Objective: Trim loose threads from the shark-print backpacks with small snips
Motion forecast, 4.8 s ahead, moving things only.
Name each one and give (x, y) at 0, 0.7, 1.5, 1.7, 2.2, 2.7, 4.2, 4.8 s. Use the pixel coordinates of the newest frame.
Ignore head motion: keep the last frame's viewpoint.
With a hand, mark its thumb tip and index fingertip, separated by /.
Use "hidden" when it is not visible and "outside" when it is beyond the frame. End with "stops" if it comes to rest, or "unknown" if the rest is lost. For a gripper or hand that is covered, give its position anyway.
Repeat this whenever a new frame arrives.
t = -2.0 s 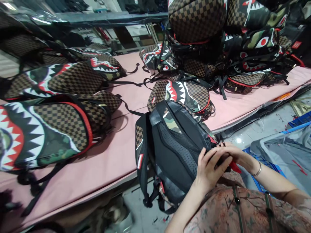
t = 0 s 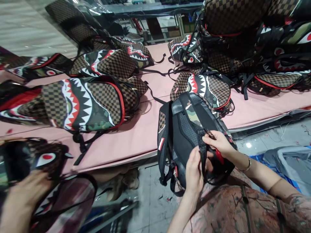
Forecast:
small red-handled thread snips: (214, 144) (207, 144) (241, 133) (236, 134) (222, 133) (228, 133) (225, 136) (231, 135)
left hand: (202, 153)/(205, 149) (199, 152)/(197, 146) (190, 146)/(197, 154) (220, 149)/(221, 141) (205, 142)/(203, 142) (215, 135)/(213, 134) (221, 137)/(218, 136) (221, 139)/(221, 137)
right hand: (201, 140)/(207, 143) (209, 146)/(208, 143) (232, 131)/(230, 127) (232, 136)/(228, 134) (219, 138)/(216, 135) (222, 134)/(220, 132) (223, 139)/(221, 135) (228, 137)/(226, 130)

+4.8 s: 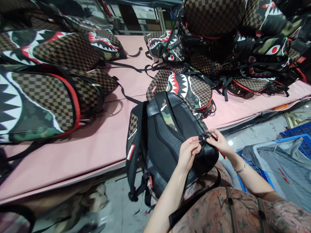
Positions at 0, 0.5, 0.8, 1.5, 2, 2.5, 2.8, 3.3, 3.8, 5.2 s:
shark-print checkered backpack: (173, 142) (174, 142) (174, 143) (174, 143) (174, 142) (173, 141) (174, 141) (175, 142) (174, 148) (175, 144)
small red-handled thread snips: (212, 137) (211, 138) (209, 138) (211, 138) (210, 138) (215, 133) (218, 135) (210, 142) (211, 135) (186, 103)
left hand: (201, 142)/(201, 139) (200, 137)/(198, 141) (200, 137)/(198, 141) (200, 136)/(198, 139) (199, 136)/(199, 139) (201, 136)/(200, 141) (206, 143)/(201, 141) (203, 144)/(199, 143) (195, 149)/(195, 150) (176, 102)/(178, 103)
right hand: (208, 139)/(207, 132) (214, 140)/(212, 137) (211, 140)/(209, 136) (211, 142)/(209, 137) (210, 140)/(207, 136) (214, 135)/(212, 132) (215, 137)/(213, 135) (212, 142)/(210, 141) (204, 125)/(203, 125) (185, 105)/(186, 106)

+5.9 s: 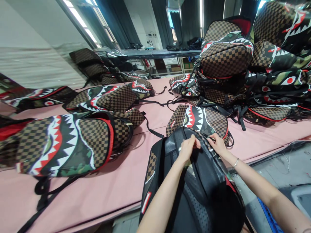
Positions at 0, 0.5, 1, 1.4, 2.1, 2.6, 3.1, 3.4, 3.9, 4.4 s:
shark-print checkered backpack: (194, 188) (197, 199) (153, 174) (152, 188) (143, 215) (140, 225) (130, 201) (144, 204) outside outside
small red-handled thread snips: (212, 139) (210, 152) (207, 177) (207, 179) (196, 176) (195, 182) (199, 153) (201, 157) (204, 172) (172, 216)
right hand: (209, 139)/(210, 139) (214, 150)/(215, 153) (207, 182)/(209, 181) (210, 183)/(209, 181) (195, 189)/(197, 176) (194, 192)/(195, 182) (193, 154)/(195, 150) (179, 117)/(183, 119) (204, 169)/(186, 166) (183, 204)/(157, 210)

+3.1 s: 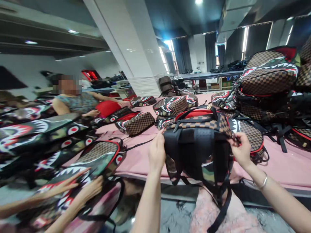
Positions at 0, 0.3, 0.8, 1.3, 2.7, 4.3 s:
shark-print checkered backpack: (198, 149) (202, 155) (218, 153) (204, 161) (202, 164) (235, 161)
small red-handled thread snips: (235, 140) (237, 139) (241, 137) (225, 147) (216, 154) (298, 136)
left hand: (161, 137)/(165, 130) (206, 177)/(201, 165) (228, 170)/(229, 151) (188, 152)/(189, 144) (196, 152)/(198, 149) (202, 162)/(200, 161)
right hand: (230, 140)/(232, 137) (223, 117)/(225, 119) (241, 137)/(232, 131) (230, 145)/(220, 142) (221, 159)/(220, 154) (289, 136)/(282, 135)

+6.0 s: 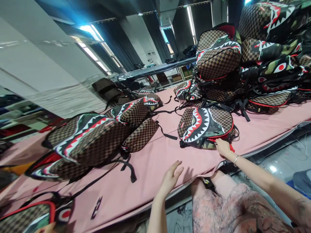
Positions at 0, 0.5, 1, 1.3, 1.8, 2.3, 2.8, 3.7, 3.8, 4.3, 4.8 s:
shark-print checkered backpack: (205, 126) (223, 164) (210, 176) (206, 184) (206, 187) (205, 176) (206, 173) (208, 169) stops
small red-handled thread snips: (230, 147) (257, 176) (240, 140) (231, 149) (224, 141) (217, 133) (279, 199) (272, 203) (266, 188) (258, 180) (259, 174)
left hand: (182, 169)/(182, 162) (192, 151)/(190, 159) (223, 224)/outside (171, 208)/(171, 201) unknown
right hand: (217, 144)/(216, 143) (254, 175)/(259, 181) (223, 137)/(226, 138) (217, 147)/(216, 146) (214, 145)/(215, 144) (215, 132)/(215, 135) (261, 175)/(258, 176) (255, 183)/(256, 183) (258, 182)/(258, 179) (260, 182)/(257, 179) (258, 177)/(255, 174)

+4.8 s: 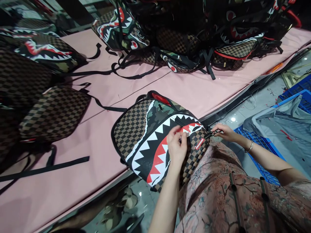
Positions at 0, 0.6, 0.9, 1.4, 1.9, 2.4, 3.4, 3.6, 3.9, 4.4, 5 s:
shark-print checkered backpack: (158, 139) (159, 143) (158, 142) (156, 142) (155, 145) (153, 146) (150, 147) (149, 149) (154, 151) (157, 148) (157, 149)
small red-handled thread snips: (215, 133) (212, 134) (204, 141) (201, 142) (202, 144) (202, 144) (203, 153) (204, 152) (227, 137) (224, 128) (222, 126)
left hand: (187, 135)/(188, 135) (193, 147)/(194, 150) (192, 147)/(193, 150) (192, 146)/(193, 151) (192, 146)/(193, 152) (190, 146)/(192, 152) (192, 145)/(192, 146) (192, 147)/(193, 148) (213, 176)/(217, 170) (193, 169)/(196, 165) (192, 167)/(195, 165)
right hand: (214, 135)/(212, 133) (211, 136)/(209, 136) (208, 138)/(206, 140) (207, 141)/(205, 142) (206, 141)/(203, 140) (204, 145)/(202, 144) (202, 157)/(203, 153) (202, 154)/(203, 150) (215, 134)/(216, 132) (211, 133)/(211, 131) (209, 132)/(210, 129)

